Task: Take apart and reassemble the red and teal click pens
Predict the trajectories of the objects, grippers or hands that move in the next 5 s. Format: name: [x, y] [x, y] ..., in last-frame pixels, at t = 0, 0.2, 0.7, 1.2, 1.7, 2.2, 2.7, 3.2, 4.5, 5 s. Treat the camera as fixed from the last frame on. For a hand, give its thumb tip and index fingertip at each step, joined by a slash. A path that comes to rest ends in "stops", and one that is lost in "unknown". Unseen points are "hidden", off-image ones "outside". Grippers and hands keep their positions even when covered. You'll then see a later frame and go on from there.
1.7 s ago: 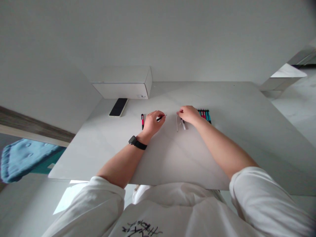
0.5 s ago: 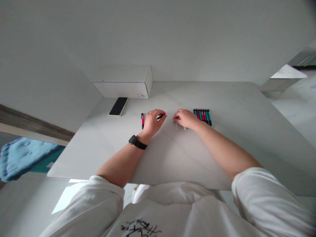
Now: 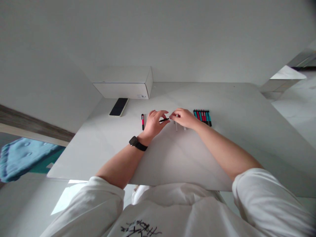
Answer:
black pen grip section: [164, 120] [164, 121] [170, 114] [169, 113] [170, 113] [170, 111] [172, 108] [171, 112] [170, 123] [170, 123]
silver pen tip cone: hidden hidden [165, 114] [164, 114] [165, 114] [164, 114] hidden hidden [164, 122] [164, 122]
left hand: [169, 121]/[168, 113] [170, 122]/[169, 113] [165, 115]/[166, 115] [164, 114]/[165, 117] [164, 115]/[166, 117] [164, 113]/[165, 117] [161, 119]/[162, 118] [160, 121]/[163, 122] [159, 114]/[162, 111] [157, 114]/[161, 111]
right hand: [170, 117]/[171, 119] [170, 119]/[170, 121] [174, 112]/[174, 116] [173, 112]/[173, 112] [173, 110]/[174, 114] [174, 110]/[174, 110] [176, 108]/[176, 106] [175, 111]/[174, 110] [175, 111]/[173, 111] [192, 117]/[191, 117]

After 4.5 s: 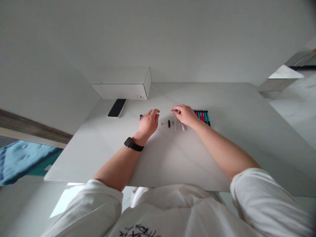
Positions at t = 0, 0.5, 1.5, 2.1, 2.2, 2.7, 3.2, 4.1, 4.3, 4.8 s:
black pen grip section: [169, 124] [169, 124] [169, 124] [168, 117] [169, 114] stops
silver pen tip cone: [162, 123] [162, 123] hidden [160, 113] [161, 113] stops
left hand: [157, 115]/[160, 112] [156, 115]/[159, 112] [161, 119]/[162, 119] [161, 113]/[159, 112] [162, 114]/[161, 112] [165, 115]/[165, 114] [164, 116]/[165, 117] [163, 115]/[163, 114] stops
right hand: [174, 112]/[172, 112] [191, 117]/[189, 117] [178, 116]/[174, 116] [169, 119]/[167, 119] [170, 116]/[168, 115] [171, 116]/[169, 115] [172, 116]/[169, 114] [171, 116]/[171, 114] stops

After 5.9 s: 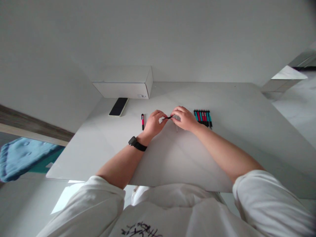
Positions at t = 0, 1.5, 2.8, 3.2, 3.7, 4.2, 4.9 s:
black pen grip section: [166, 118] [167, 115] [163, 113] [165, 116] [167, 118] [170, 123] [172, 130]
white pen barrel with black clicker: hidden [184, 124] [184, 124] [184, 124] [184, 124] [184, 124] [183, 117]
thin white ink refill: [177, 128] [177, 128] [177, 110] [174, 114] [175, 117] [179, 123] [181, 133]
left hand: [167, 119]/[167, 118] [166, 117]/[166, 116] [161, 115]/[161, 114] [163, 117]/[164, 116] [167, 120]/[168, 118] [169, 124]/[171, 123] [169, 123]/[171, 121]
right hand: [173, 118]/[171, 117] [174, 111]/[173, 112] [182, 109]/[180, 110] [179, 112]/[177, 114] [177, 116]/[174, 114] [183, 114]/[183, 113] [185, 120]/[183, 118]

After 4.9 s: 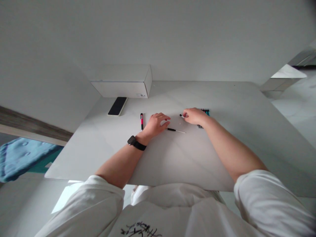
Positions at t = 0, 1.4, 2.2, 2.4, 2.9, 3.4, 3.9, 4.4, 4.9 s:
black pen grip section: [171, 130] [171, 130] [171, 130] [171, 130] [171, 130] [171, 130] [171, 130] [171, 130] [170, 120]
white pen barrel with black clicker: [183, 116] [166, 110] [168, 113] [169, 114] [171, 114] [171, 114] [171, 114] [176, 108] [182, 106]
thin white ink refill: [180, 132] [180, 132] [180, 132] [180, 132] [180, 132] [180, 132] [180, 132] [180, 132] [179, 120]
left hand: [169, 123]/[171, 120] [166, 116]/[166, 115] [166, 118]/[167, 117] [166, 119]/[167, 117] [166, 119]/[167, 117] [166, 119]/[167, 117] [167, 119]/[168, 117] [171, 125]/[171, 118] [167, 121]/[169, 120]
right hand: [184, 119]/[183, 117] [182, 124]/[180, 124] [176, 111]/[176, 109] [175, 110]/[178, 109] [174, 111]/[176, 111] [174, 111]/[176, 111] [174, 114]/[175, 110] [178, 108]/[178, 106] [181, 104]/[181, 103]

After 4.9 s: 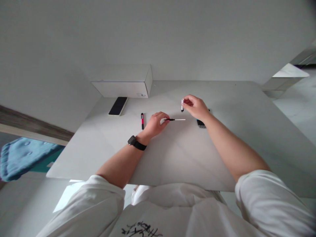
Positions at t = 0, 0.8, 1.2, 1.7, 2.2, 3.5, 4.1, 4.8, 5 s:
black pen grip section: [171, 120] [166, 115] stops
white pen barrel with black clicker: [182, 105] [186, 111] [181, 115] [179, 117] [179, 116] [178, 116] [178, 116] [177, 117] [175, 118]
thin white ink refill: [180, 120] [175, 113] [174, 117] hidden hidden hidden hidden hidden hidden
left hand: [168, 121]/[170, 120] [164, 117]/[164, 115] [166, 118]/[166, 117] [167, 119]/[168, 118] [167, 119]/[168, 118] [168, 120]/[167, 114] [166, 115]/[166, 122] [167, 119]/[167, 118] [167, 119]/[166, 117]
right hand: [181, 104]/[182, 103] [183, 113]/[182, 113] [179, 116]/[178, 117] [177, 117]/[175, 118] [177, 117]/[175, 118] [176, 117]/[175, 118] [176, 117]/[174, 117] [175, 118]/[173, 119] [174, 116]/[172, 117]

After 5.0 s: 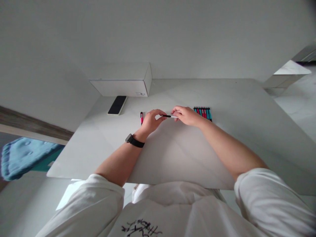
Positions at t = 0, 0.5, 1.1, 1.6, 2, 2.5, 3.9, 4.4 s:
white pen barrel with black clicker: [175, 117] [175, 115] [175, 115] [176, 113] [177, 113] [177, 113] [177, 112] [175, 108]
right hand: [174, 114]/[171, 115] [172, 115]/[173, 120] [172, 115]/[172, 114] [172, 115]/[172, 115] [173, 115]/[174, 114] [173, 115]/[175, 114] [174, 114]/[174, 113] [176, 111]/[177, 108]

